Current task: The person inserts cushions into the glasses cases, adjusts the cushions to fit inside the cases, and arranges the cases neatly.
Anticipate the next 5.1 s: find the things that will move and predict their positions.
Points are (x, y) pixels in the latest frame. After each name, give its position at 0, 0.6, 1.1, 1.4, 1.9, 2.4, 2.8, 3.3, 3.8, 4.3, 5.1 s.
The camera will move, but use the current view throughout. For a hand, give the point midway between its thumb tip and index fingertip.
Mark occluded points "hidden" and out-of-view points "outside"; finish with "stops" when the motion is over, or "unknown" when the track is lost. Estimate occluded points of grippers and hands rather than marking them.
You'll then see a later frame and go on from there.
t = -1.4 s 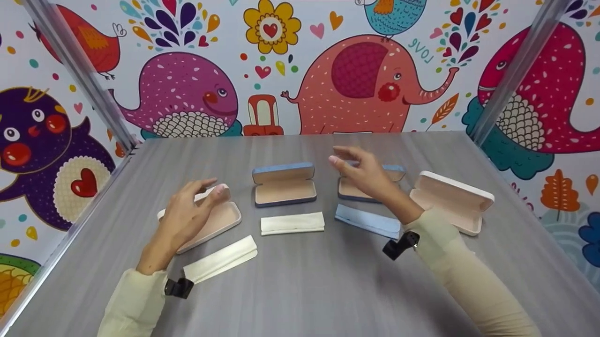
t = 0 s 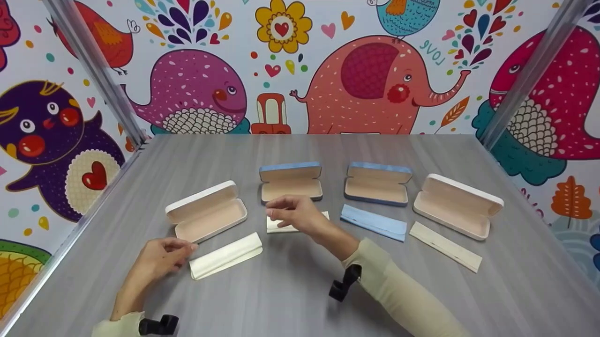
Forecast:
folded cream cloth: (226, 256) (226, 256) (227, 257) (226, 256) (223, 254) (219, 242) (218, 231) (213, 221) stops
left hand: (193, 252) (197, 264) (197, 270) (195, 271) (192, 267) (189, 252) (188, 242) (184, 235) (181, 235) (183, 236) (182, 240)
right hand: (266, 214) (253, 230) (250, 240) (250, 244) (250, 246) (247, 233) (245, 221) (240, 210) (236, 208) (238, 210) (241, 211)

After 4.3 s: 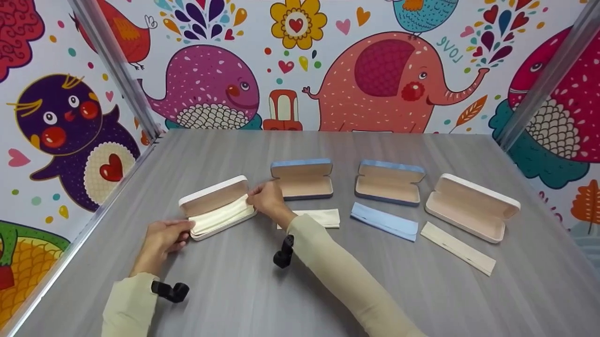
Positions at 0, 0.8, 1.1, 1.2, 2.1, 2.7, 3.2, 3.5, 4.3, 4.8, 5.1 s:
left hand: (195, 229) (193, 232) (188, 229) (184, 227) (183, 210) (186, 211) (185, 213) (183, 215) (190, 220) (191, 223) (192, 226)
right hand: (249, 205) (252, 206) (253, 203) (254, 199) (244, 183) (242, 187) (243, 189) (242, 191) (244, 196) (246, 201) (246, 204)

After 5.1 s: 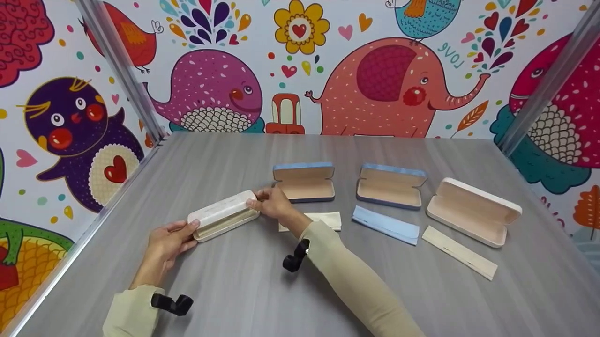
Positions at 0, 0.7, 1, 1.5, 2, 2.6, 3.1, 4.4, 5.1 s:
white glasses case: (224, 215) (223, 215) (224, 215) (224, 216) (226, 215) (237, 210) stops
left hand: (195, 227) (196, 231) (197, 232) (197, 235) (195, 231) (196, 209) (230, 204) (283, 215) (284, 226)
right hand: (248, 206) (250, 209) (250, 209) (251, 211) (250, 208) (259, 198) (285, 194) (337, 211) (336, 224)

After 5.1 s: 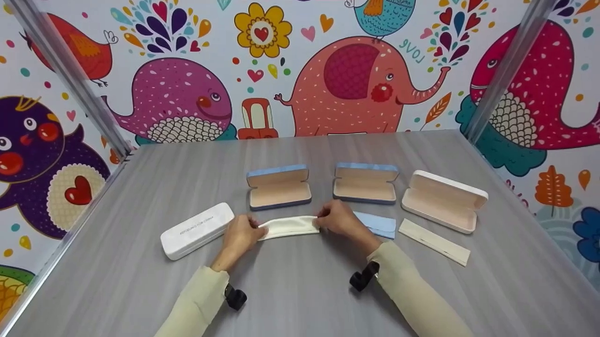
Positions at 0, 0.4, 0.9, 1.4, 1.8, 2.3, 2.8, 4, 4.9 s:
folded cream cloth: (289, 227) (285, 225) (283, 217) (284, 208) (279, 198) (279, 192) (278, 191) (278, 195) (280, 196)
left hand: (262, 234) (262, 229) (259, 221) (258, 211) (254, 201) (253, 197) (253, 195) (248, 198) (243, 179)
right hand: (315, 226) (315, 222) (312, 212) (313, 203) (309, 194) (305, 188) (304, 186) (306, 189) (306, 169)

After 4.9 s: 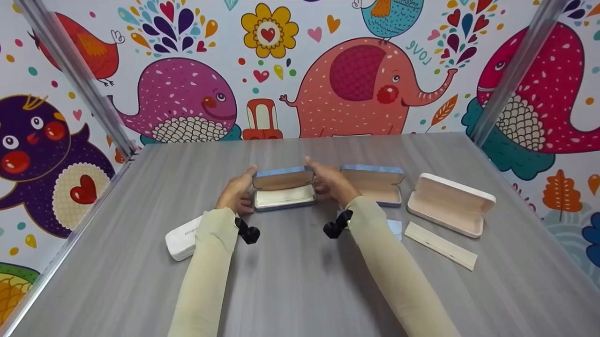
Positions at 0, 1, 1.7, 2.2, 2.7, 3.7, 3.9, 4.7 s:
left hand: (248, 180) (255, 183) (258, 187) (259, 188) (260, 190) (259, 199) stops
right hand: (311, 171) (309, 178) (307, 182) (308, 183) (309, 184) (311, 191) stops

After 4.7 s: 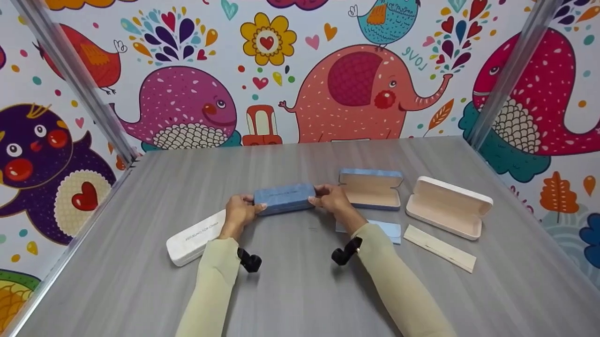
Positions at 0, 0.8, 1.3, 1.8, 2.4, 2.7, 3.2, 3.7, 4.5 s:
left hand: (259, 207) (254, 192) (267, 188) (291, 193) (323, 210) (333, 215) (340, 218) stops
right hand: (310, 198) (314, 196) (332, 194) (360, 200) (386, 215) (393, 218) (394, 224) (394, 227) (393, 232)

